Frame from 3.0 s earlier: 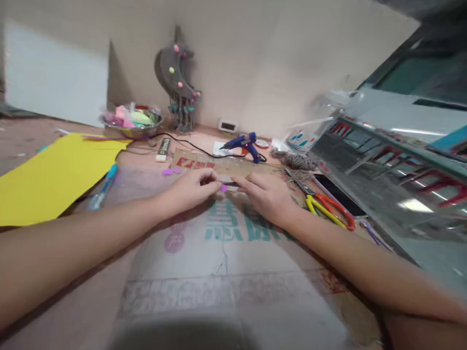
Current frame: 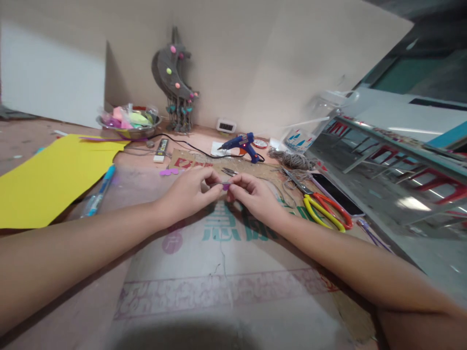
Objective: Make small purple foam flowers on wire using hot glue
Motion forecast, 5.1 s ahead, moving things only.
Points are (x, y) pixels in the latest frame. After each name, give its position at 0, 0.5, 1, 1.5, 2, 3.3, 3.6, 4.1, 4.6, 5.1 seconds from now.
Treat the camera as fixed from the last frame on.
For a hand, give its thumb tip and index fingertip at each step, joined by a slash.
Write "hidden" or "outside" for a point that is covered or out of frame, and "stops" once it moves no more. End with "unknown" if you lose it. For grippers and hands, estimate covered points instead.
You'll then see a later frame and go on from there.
purple foam flower on wire: (226, 187) (220, 177) (228, 181) (226, 186) (225, 189) (218, 175) (216, 170) stops
blue hot glue gun: (243, 142) (243, 142) (243, 142) (243, 142) (243, 142) (262, 139) (272, 161) (254, 185) stops
left hand: (221, 187)/(218, 191) (216, 176)/(212, 181) (224, 186)/(223, 188) (223, 183)/(222, 190) (225, 187)/(224, 194) (217, 171)/(214, 179) (214, 167)/(211, 175) stops
right hand: (228, 187)/(229, 189) (239, 173)/(241, 188) (231, 182)/(229, 182) (227, 186)/(230, 192) (228, 184)/(230, 190) (250, 147)/(252, 153) (256, 170)/(254, 171) (242, 190)/(247, 194) (239, 191)/(246, 192) (240, 192)/(246, 191)

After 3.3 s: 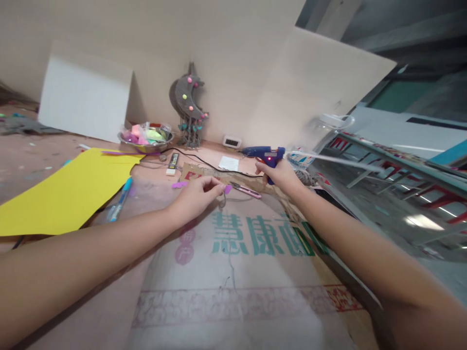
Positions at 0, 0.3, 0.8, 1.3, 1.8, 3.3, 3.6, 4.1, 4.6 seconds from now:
blue hot glue gun: (267, 157) (277, 178) (261, 200) (258, 200) (258, 201) (260, 199) (260, 199) (261, 198) (285, 169)
right hand: (256, 164)/(257, 169) (262, 186)/(260, 186) (249, 205)/(254, 209) (246, 206)/(253, 207) (248, 206)/(252, 205) (250, 205)/(255, 207) (250, 204)/(256, 207) (249, 203)/(254, 205) (274, 172)/(267, 184)

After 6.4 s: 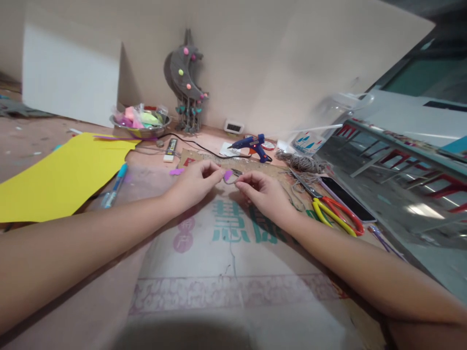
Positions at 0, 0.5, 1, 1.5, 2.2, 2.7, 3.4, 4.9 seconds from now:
purple foam flower on wire: (228, 175) (231, 185) (231, 188) (234, 181) (234, 182) (234, 181) (232, 184) (236, 182)
left hand: (226, 172)/(222, 178) (228, 181)/(227, 187) (231, 185)/(230, 190) (232, 179)/(235, 173) (232, 185)/(236, 180) (232, 179)/(231, 186) (231, 179)/(225, 188) (233, 185)/(232, 188)

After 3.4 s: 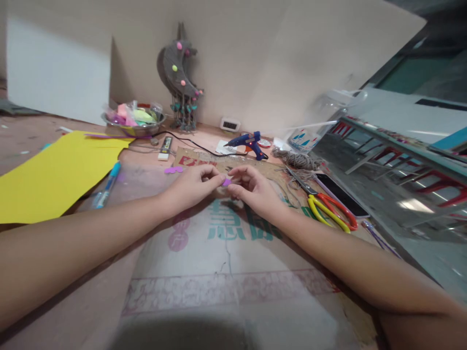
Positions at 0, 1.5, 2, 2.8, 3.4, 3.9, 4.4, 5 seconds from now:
left hand: (226, 177)/(221, 186) (229, 182)/(228, 186) (228, 177)/(230, 181) (224, 172)/(220, 179) (227, 176)/(222, 183) (229, 180)/(225, 186) (229, 176)/(223, 182) (227, 177)/(222, 183)
right hand: (227, 186)/(230, 175) (233, 176)/(235, 185) (233, 177)/(233, 184) (239, 174)/(238, 183) (232, 178)/(230, 182) (233, 176)/(233, 184) (233, 176)/(230, 181) (230, 180)/(228, 183)

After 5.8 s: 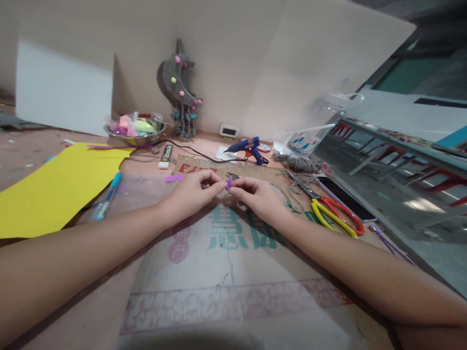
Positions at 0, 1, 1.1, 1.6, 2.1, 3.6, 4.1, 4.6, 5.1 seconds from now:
right hand: (229, 189)/(227, 190) (235, 183)/(235, 163) (234, 184)/(233, 166) (234, 184)/(234, 182) (234, 184)/(233, 173) (253, 169)/(246, 168) (241, 178)/(242, 180) (228, 191)/(226, 189) (240, 177)/(230, 180)

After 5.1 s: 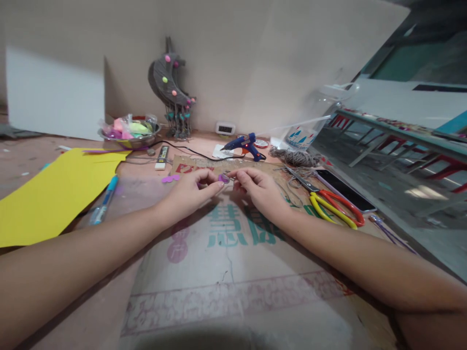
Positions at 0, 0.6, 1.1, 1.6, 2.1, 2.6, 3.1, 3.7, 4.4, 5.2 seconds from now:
small thread snips: (232, 175) (232, 175) (232, 175) (232, 175) (232, 175) (232, 175) (238, 170) (240, 159) (230, 176) (231, 175)
right hand: (236, 174)/(227, 178) (229, 183)/(226, 185) (232, 178)/(230, 189) (250, 161)/(244, 176) (252, 167)/(249, 161) (249, 169)/(244, 168) (244, 174)/(239, 176) (250, 170)/(239, 160) (241, 178)/(235, 172) (243, 178)/(236, 170)

